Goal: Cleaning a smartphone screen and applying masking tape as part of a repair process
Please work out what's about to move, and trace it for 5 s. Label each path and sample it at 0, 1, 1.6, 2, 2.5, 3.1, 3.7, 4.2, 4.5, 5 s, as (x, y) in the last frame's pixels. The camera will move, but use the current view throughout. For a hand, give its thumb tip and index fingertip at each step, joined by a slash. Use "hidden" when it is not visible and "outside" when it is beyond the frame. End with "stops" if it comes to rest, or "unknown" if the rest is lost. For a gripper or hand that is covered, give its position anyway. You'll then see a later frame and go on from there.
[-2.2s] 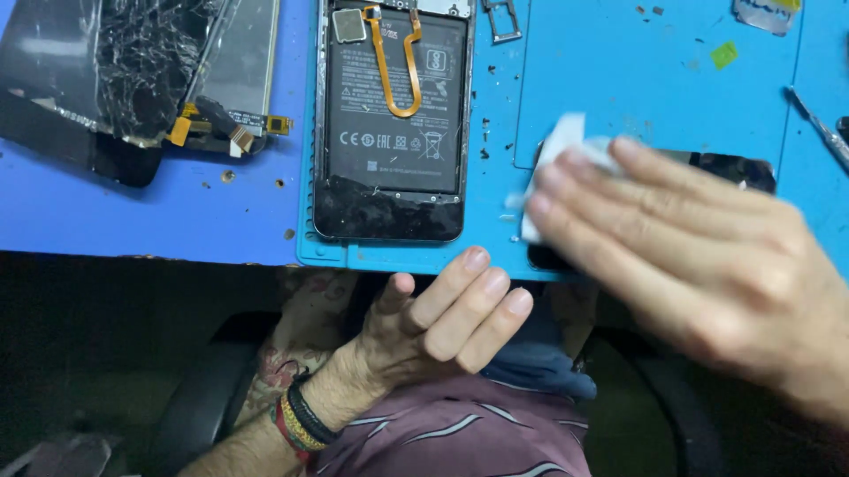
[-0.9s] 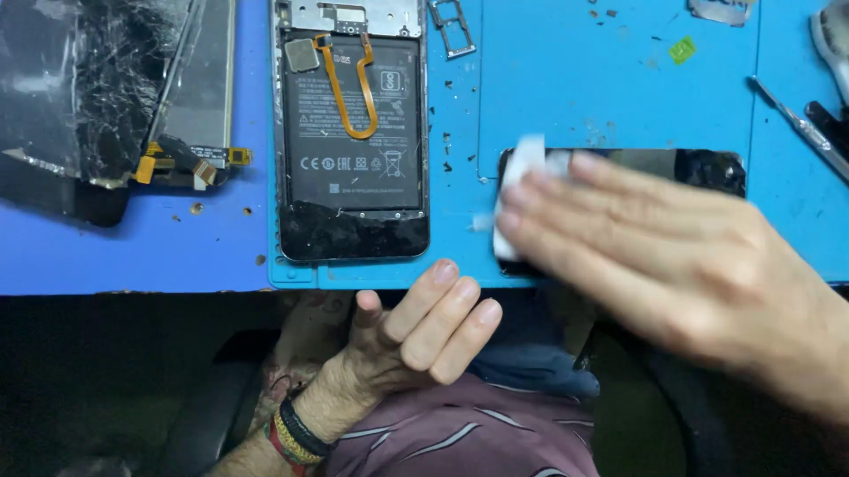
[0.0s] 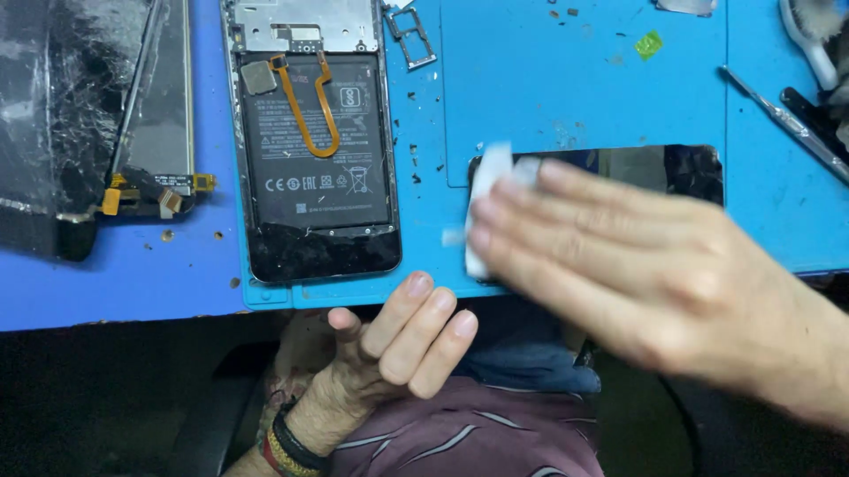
white cleaning wipe: (494, 205) hidden (697, 226) (573, 251) (557, 249) (632, 216) (695, 173) (676, 160) (497, 165) (526, 155)
left hand: (445, 306)/(463, 327) (467, 278)/(481, 302) (451, 312)/(471, 315) (465, 319)/(470, 312) (477, 310)/(468, 306) (473, 318)/(456, 318) (459, 315)/(476, 312) (468, 287)/(482, 305) (467, 295)/(475, 307) (469, 285)/(478, 305)

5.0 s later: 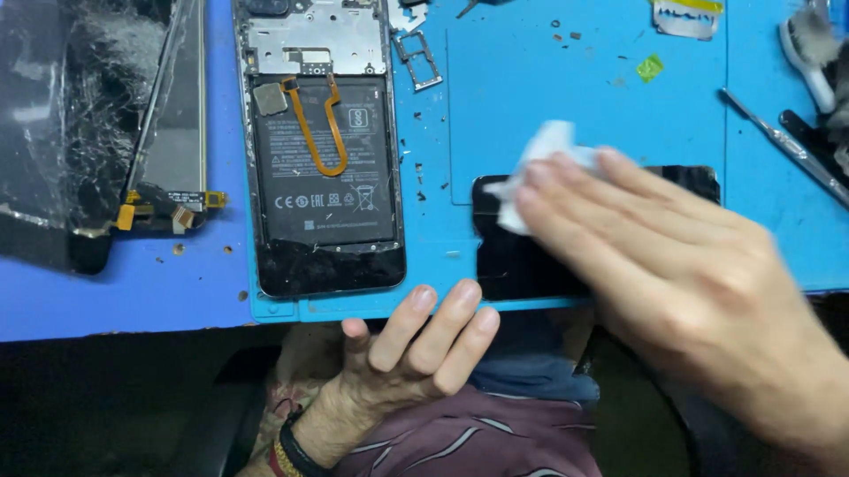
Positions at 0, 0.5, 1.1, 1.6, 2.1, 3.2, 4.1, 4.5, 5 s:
white cleaning wipe: (541, 172) (545, 164) (687, 172) (672, 194) (673, 241) (662, 220) (485, 247) (737, 240) (824, 208)
left hand: (480, 296)/(490, 317) (483, 298)/(492, 315) (469, 317)/(485, 319) (469, 321)/(476, 325) (489, 324)/(464, 325) (478, 319)/(470, 320) (492, 338)/(467, 330) (480, 320)/(463, 329) (699, 356)/(704, 266)
right hand: (592, 249)/(526, 197) (596, 242)/(535, 191) (713, 230)/(670, 183) (729, 275)/(692, 223) (785, 307)/(751, 260) (756, 289)/(726, 249) (609, 335)/(561, 291) outside/(809, 257) outside

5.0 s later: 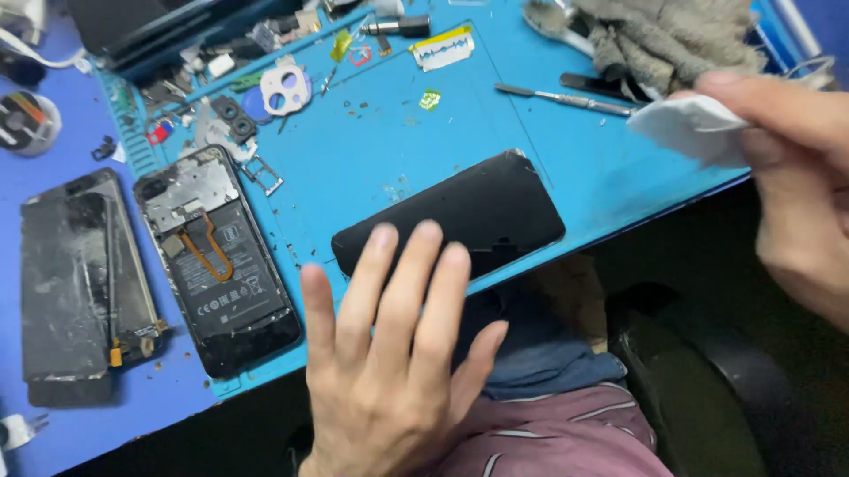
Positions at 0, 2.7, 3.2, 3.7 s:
white cleaning wipe: (690, 129) outside stops

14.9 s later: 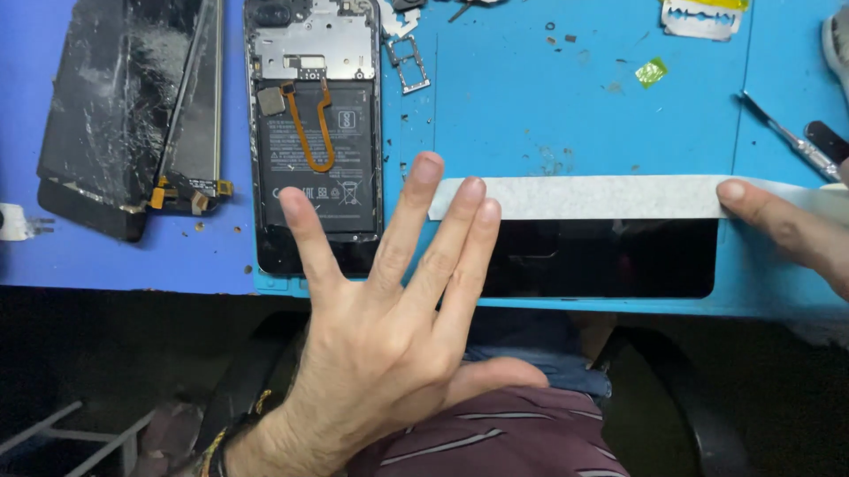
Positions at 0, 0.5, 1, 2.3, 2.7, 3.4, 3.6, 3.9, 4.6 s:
roll of masking tape: hidden (844, 214) (838, 219) (838, 224) outside hidden hidden hidden outside
left hand: (562, 384)/(488, 205) (768, 426)/(668, 174) (584, 390)/(487, 192) (570, 389)/(482, 204) (701, 438)/(623, 197) (765, 403)/(719, 189) (775, 365)/(714, 190) (692, 191)/(720, 188) (736, 176)/(741, 189)

